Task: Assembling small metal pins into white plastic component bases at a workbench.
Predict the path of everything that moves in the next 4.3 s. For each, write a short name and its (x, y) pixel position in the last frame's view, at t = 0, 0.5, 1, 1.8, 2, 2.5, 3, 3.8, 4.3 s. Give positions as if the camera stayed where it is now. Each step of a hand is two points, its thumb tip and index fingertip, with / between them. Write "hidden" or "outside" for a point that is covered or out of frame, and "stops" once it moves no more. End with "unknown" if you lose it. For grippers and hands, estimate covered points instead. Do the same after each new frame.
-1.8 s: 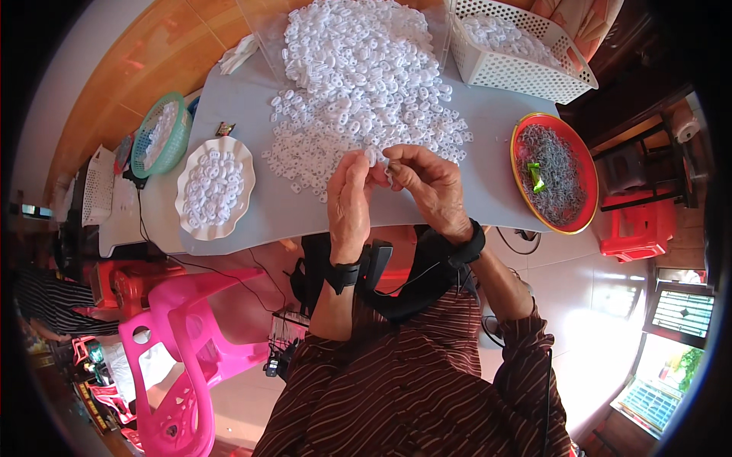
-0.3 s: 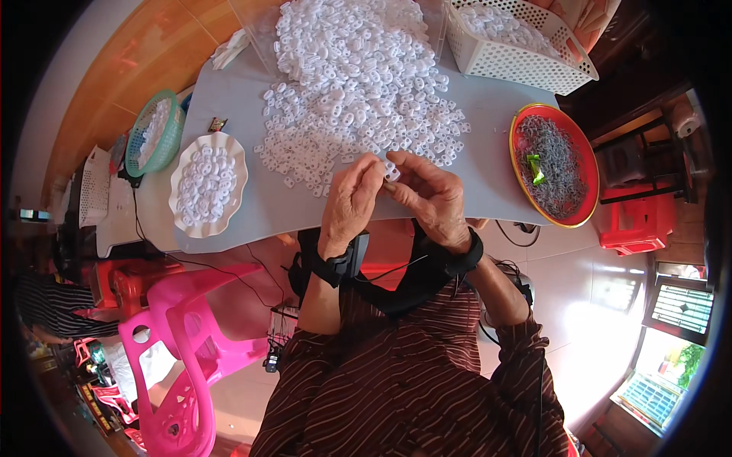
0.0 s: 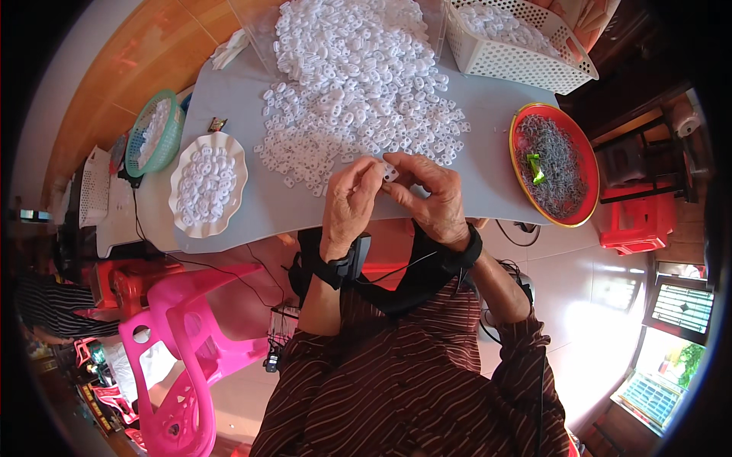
small square plastic base: hidden hidden hidden hidden hidden hidden (384, 143) (392, 158) (384, 164)
left hand: (379, 168)/(380, 174) (378, 170)/(380, 177) (380, 170)/(381, 182) (375, 165)/(374, 186) (378, 167)/(379, 191) (379, 163)/(380, 188) (366, 147)/(386, 166) (388, 160)/(394, 159) (383, 167)/(388, 165)
right hand: (388, 191)/(390, 160) (386, 194)/(395, 173) (385, 193)/(395, 177) (511, 21)/(508, 21) (508, 18)/(508, 17) (424, 107)/(423, 106) (395, 144)/(391, 141) (402, 159)/(402, 154) (432, 110)/(430, 112)

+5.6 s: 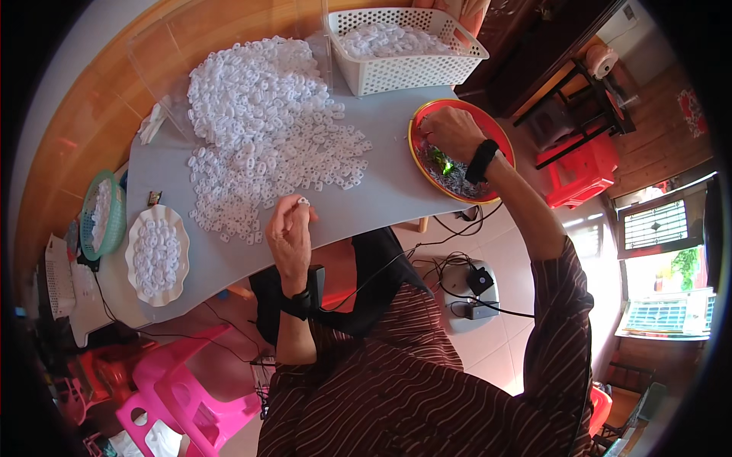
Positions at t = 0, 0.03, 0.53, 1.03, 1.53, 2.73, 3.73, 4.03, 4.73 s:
small square plastic base: (303, 202) (302, 203) (308, 200) (297, 193) (296, 191) (301, 193) (303, 196) (302, 188) (274, 162)
left hand: (302, 206)/(303, 201) (302, 206)/(303, 201) (306, 205)/(308, 200) (299, 196)/(302, 193) (297, 197)/(301, 191) (302, 196)/(305, 196) (305, 200)/(306, 198) (303, 192)/(304, 191) (275, 199)/(281, 194)
right hand: (435, 135)/(431, 135) (435, 134)/(432, 135) (428, 124)/(431, 124) (319, 179)/(315, 179) (309, 181)/(306, 173) (309, 186)/(306, 188) (306, 187)/(305, 195) (308, 182)/(307, 189) (276, 153)/(278, 159)

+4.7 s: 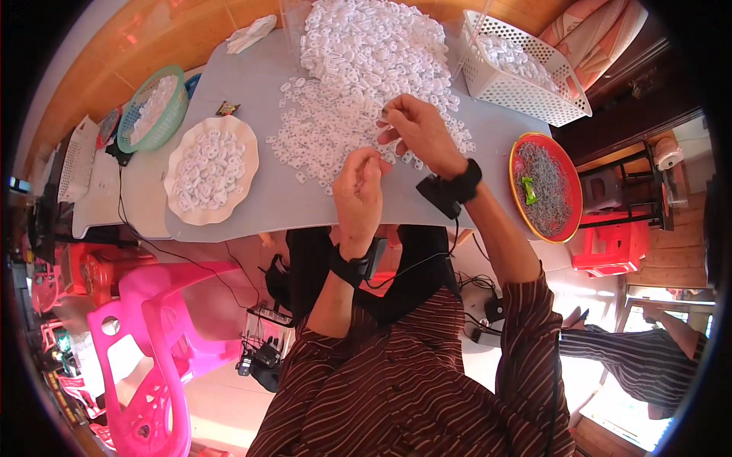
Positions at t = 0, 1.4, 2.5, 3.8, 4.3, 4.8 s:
small square plastic base: (382, 123) (416, 174) stops
left hand: (373, 160)/(379, 157) (406, 163)/(406, 152) (411, 163)/(413, 158) (411, 164)/(409, 168) stops
right hand: (388, 115)/(385, 121) (425, 174)/(425, 151) (422, 179)/(422, 158) stops

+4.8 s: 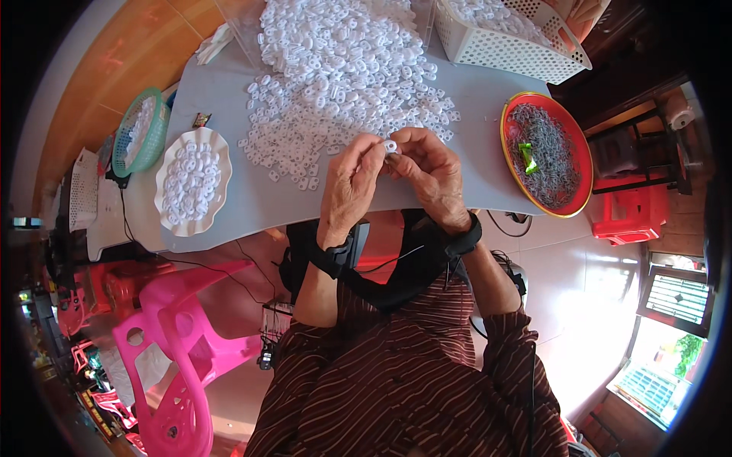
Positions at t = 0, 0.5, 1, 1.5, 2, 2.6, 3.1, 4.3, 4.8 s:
white oval plastic shell: (389, 146) (387, 151) (389, 148) (387, 150) (386, 155) (388, 164) (385, 159) hidden hidden
left hand: (381, 146)/(382, 148) (377, 147)/(376, 154) (379, 148)/(380, 151) (374, 146)/(376, 151) (375, 149)/(376, 157) (372, 157)/(375, 168) (373, 153)/(377, 171) (360, 152)/(366, 154) (357, 146)/(368, 152)
right hand: (394, 161)/(396, 142) (383, 173)/(385, 140) (390, 163)/(389, 138) (388, 165)/(387, 139) (382, 174)/(388, 143) (381, 176)/(387, 157) (380, 170)/(385, 157) (389, 104)/(388, 102) (382, 128)/(376, 127)

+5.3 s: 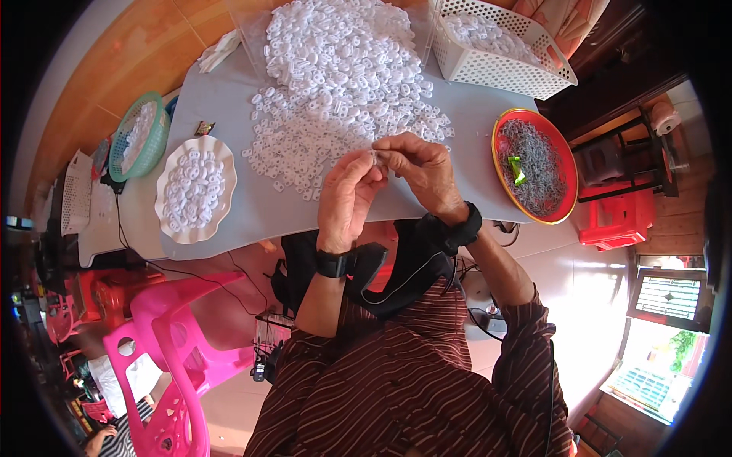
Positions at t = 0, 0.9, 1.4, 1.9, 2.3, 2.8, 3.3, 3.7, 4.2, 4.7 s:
small square plastic base: (375, 158) (381, 166) (384, 167) (387, 168) (388, 168) (384, 163) (384, 164) (384, 162) (383, 162) (376, 160)
small metal pin: hidden hidden hidden hidden hidden (418, 159) (391, 159) stops
left hand: (361, 157)/(371, 156) (379, 167)/(383, 168) unknown
right hand: (385, 155)/(377, 149) (499, 144)/(495, 139) (516, 135)/(508, 131) (505, 135)/(504, 137) (516, 129)/(519, 131) (426, 140)/(417, 139) (402, 153)/(397, 145) (400, 156)/(397, 154) (405, 154)/(398, 145) (408, 159)/(403, 154)

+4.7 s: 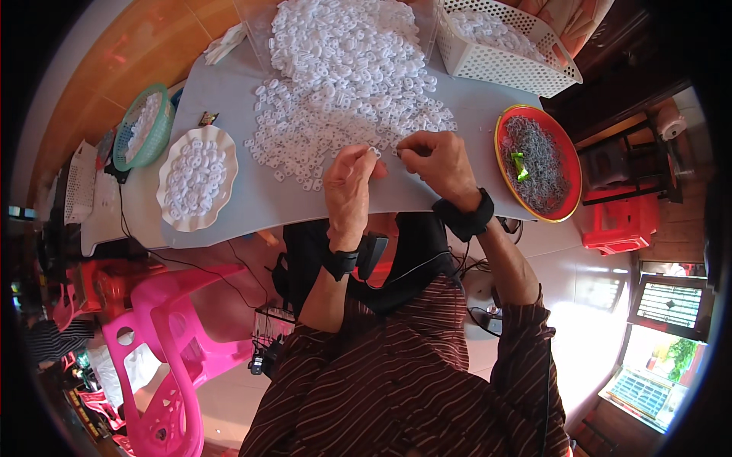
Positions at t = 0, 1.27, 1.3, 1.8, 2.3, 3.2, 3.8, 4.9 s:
small square plastic base: (375, 152) (376, 147) (375, 147) (377, 149) (378, 148) (377, 151) (384, 155) (399, 151)
small metal pin: (396, 152) hidden hidden (413, 141) (409, 142) (403, 147) (398, 151) (405, 144)
left hand: (371, 153)/(376, 151) (372, 150)/(378, 150) (372, 150)/(378, 150) (375, 152)/(379, 153) (375, 152)/(378, 154) (376, 153)/(379, 152) (384, 160)/(386, 155) (393, 155)/(395, 152)
right hand: (409, 152)/(403, 147) (416, 149)/(421, 148) (415, 148)/(421, 147) (421, 142)/(420, 138) (425, 144)/(419, 138) (424, 179)/(421, 174) (407, 150)/(403, 146) (415, 142)/(413, 134)

